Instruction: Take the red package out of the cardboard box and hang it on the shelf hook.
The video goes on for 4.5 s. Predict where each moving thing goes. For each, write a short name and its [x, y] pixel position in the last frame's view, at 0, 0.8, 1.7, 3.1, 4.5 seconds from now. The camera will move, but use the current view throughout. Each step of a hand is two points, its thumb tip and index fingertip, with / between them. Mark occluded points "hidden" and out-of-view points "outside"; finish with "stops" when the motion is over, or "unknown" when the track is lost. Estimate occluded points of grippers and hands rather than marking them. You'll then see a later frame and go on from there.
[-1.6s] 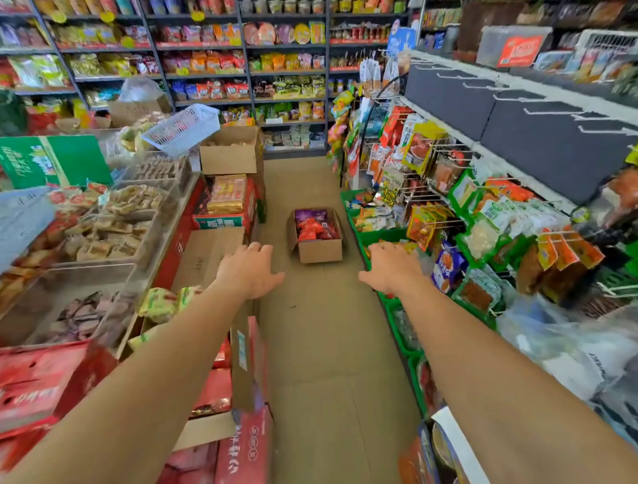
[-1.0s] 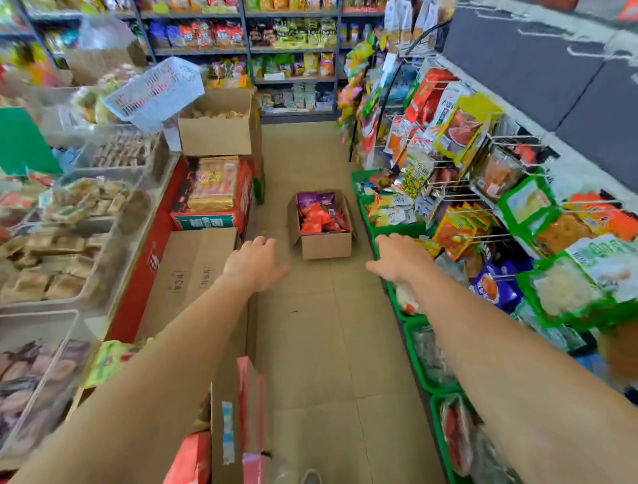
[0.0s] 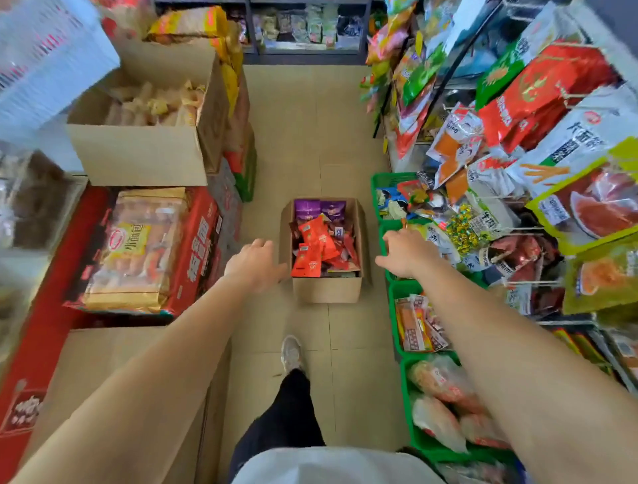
red Meijue candy package: hidden hidden hidden [313, 241] [302, 232]
left hand: [286, 266]/[271, 250] [309, 263]/[301, 250] [306, 278]/[308, 269] [307, 235]/[305, 231] [297, 228]/[299, 228]
right hand: [374, 260]/[388, 242] [336, 252]/[339, 248] [332, 259]/[327, 250] [312, 227]/[313, 227] [319, 224]/[318, 223]

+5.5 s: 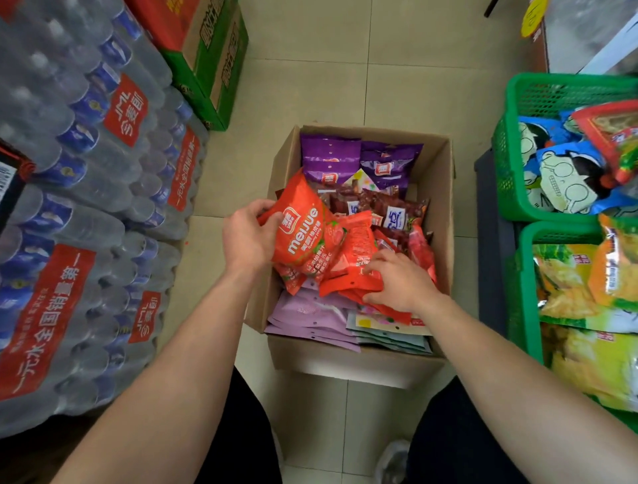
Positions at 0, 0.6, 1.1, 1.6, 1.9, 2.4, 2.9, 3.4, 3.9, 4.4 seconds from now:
red Meijue candy package: [354, 257] [415, 209] hidden hidden hidden hidden hidden hidden hidden hidden
red Meijue candy package: [303, 230] [311, 198] hidden hidden hidden hidden hidden hidden hidden hidden
left hand: [281, 213]/[280, 207] [283, 183]/[288, 180] unknown
right hand: [366, 299]/[366, 273] [430, 199]/[430, 199] unknown

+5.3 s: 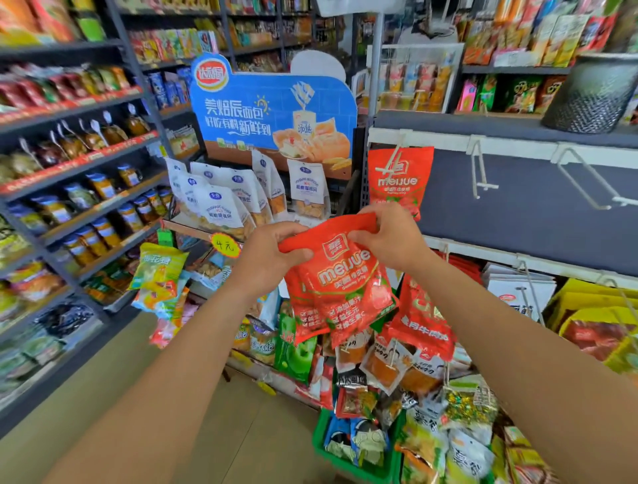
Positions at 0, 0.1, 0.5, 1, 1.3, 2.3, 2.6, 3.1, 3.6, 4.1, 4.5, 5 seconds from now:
red Meijue candy package: [342, 272] [348, 283] [381, 277] [402, 221] [395, 208] [396, 171] [409, 164] [409, 164] [409, 164] [409, 164] [409, 164] hidden
red Meijue candy package: [304, 304] [304, 307] [305, 296] [304, 284] [314, 277] [323, 253] [327, 267] [350, 288] [389, 271] [386, 220] [387, 217] [390, 186]
red Meijue candy package: hidden hidden hidden hidden hidden hidden hidden hidden [315, 270] [303, 269] [311, 265] [316, 254]
left hand: [312, 249]/[314, 234] [306, 250]/[310, 233] [300, 242]/[303, 231] [289, 240]/[291, 234] [301, 235]/[305, 231] [303, 234]/[307, 231] [316, 237]/[314, 234] [333, 242]/[329, 238] [316, 236]/[316, 231] [289, 233]/[289, 231] [296, 223]/[295, 222] [303, 213]/[305, 210]
right hand: [349, 233]/[354, 231] [355, 230]/[361, 231] [383, 222]/[381, 222] [406, 190]/[408, 201] [403, 184]/[407, 194] [413, 172]/[425, 169] [382, 224]/[379, 222] [370, 244]/[373, 241] [401, 224]/[401, 219] [401, 173]/[400, 175] [399, 171]/[398, 174] [410, 153]/[411, 155]

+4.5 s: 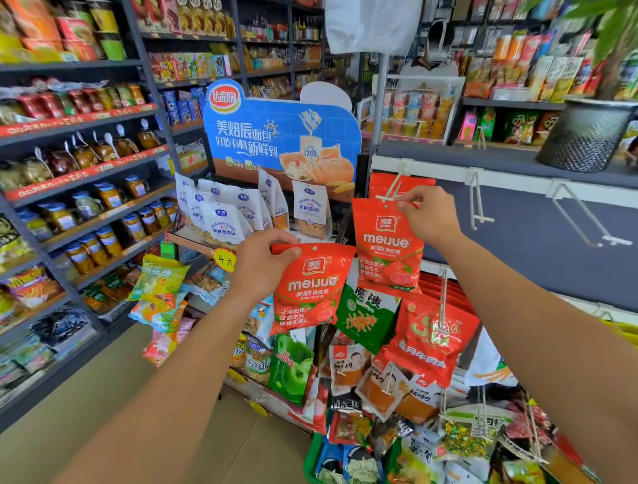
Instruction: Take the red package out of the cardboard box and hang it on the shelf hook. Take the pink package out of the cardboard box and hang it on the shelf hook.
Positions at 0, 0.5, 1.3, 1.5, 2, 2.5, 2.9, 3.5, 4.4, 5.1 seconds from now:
red Meijue candy package: [387, 244] [391, 212] [409, 194] [409, 194] [409, 194] [409, 194] [409, 194] hidden hidden hidden
red Meijue candy package: [311, 285] [317, 274] [354, 289] [371, 276] [380, 243] [382, 244] [390, 230] [387, 228] [387, 228] hidden
left hand: [299, 246]/[298, 244] [306, 235]/[308, 233] [345, 246]/[346, 245] [340, 244]/[331, 227] [318, 264]/[306, 245] [320, 262]/[311, 247] [323, 262]/[316, 249] [327, 287]/[319, 270] outside outside
right hand: [400, 199]/[399, 201] [411, 182]/[412, 184] [379, 253]/[384, 263] [391, 231]/[395, 243] [399, 204]/[405, 217] [403, 202]/[408, 217] [411, 192]/[413, 204] [414, 247]/[428, 239] outside outside

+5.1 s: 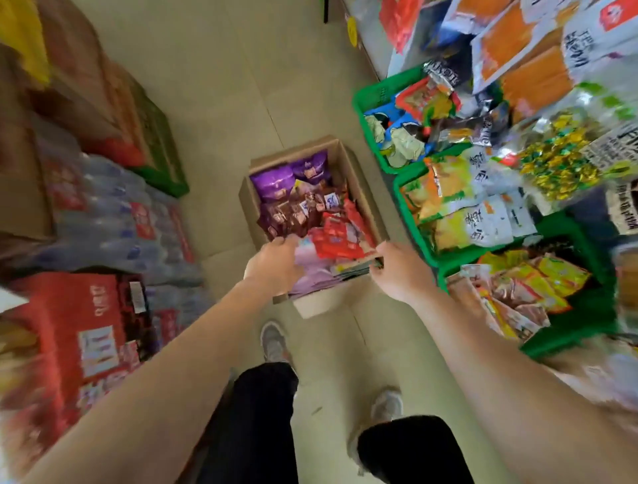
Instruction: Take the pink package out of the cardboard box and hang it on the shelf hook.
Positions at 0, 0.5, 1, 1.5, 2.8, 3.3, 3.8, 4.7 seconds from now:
pink-red candy package with white label: hidden [336, 235] [349, 234] [352, 231] [318, 240] [314, 234] [311, 225] hidden
left hand: [299, 268]/[295, 247] [310, 260]/[305, 244] [324, 259]/[326, 254] [322, 247]/[323, 249] [308, 233]/[310, 227] [302, 227]/[302, 225] [300, 211]/[300, 209] unknown
right hand: [372, 266]/[376, 255] [344, 259]/[347, 249] [366, 231]/[368, 232] [365, 226]/[364, 223] [325, 235]/[322, 234] [361, 240]/[369, 229] [370, 217]/[369, 213] unknown

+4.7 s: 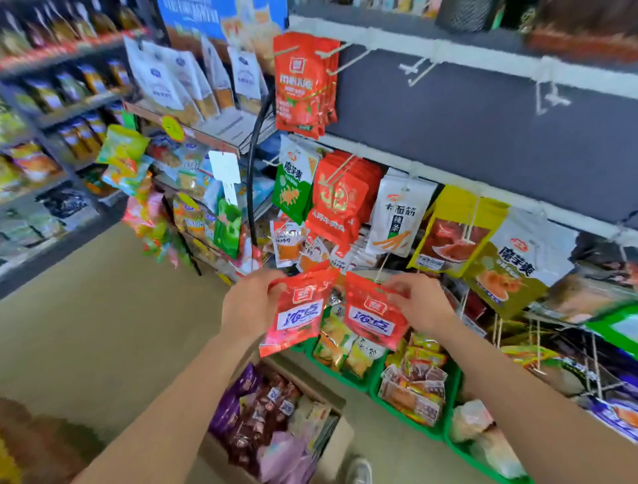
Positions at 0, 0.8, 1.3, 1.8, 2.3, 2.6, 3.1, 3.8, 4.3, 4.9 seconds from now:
pink-red candy package with white label: [373, 313] [321, 114] [282, 78] [310, 63] [293, 31] outside outside outside hidden hidden
pink-red candy package with white label: [298, 311] [260, 185] [228, 151] [267, 136] [274, 145] [270, 146] [298, 145] [317, 113] [343, 91] [326, 72]
pink-red candy package with white label: hidden hidden hidden hidden hidden hidden [253, 140] [248, 144] [266, 143] [264, 151]
left hand: [283, 282]/[286, 282] [242, 151]/[245, 151] [227, 121]/[232, 120] [264, 112]/[268, 111] [273, 118]/[277, 119] [273, 116]/[276, 115] [267, 111]/[263, 105] [253, 110]/[249, 107] [269, 114]/[265, 111] [271, 116]/[267, 113]
right hand: [387, 297]/[381, 290] [345, 99]/[342, 99] [339, 70]/[337, 71] [362, 61]/[357, 60] [351, 83]/[350, 78] [302, 135]/[311, 113] [331, 113]/[330, 105] [349, 71]/[349, 73] [370, 59]/[370, 62] [299, 111]/[303, 115]

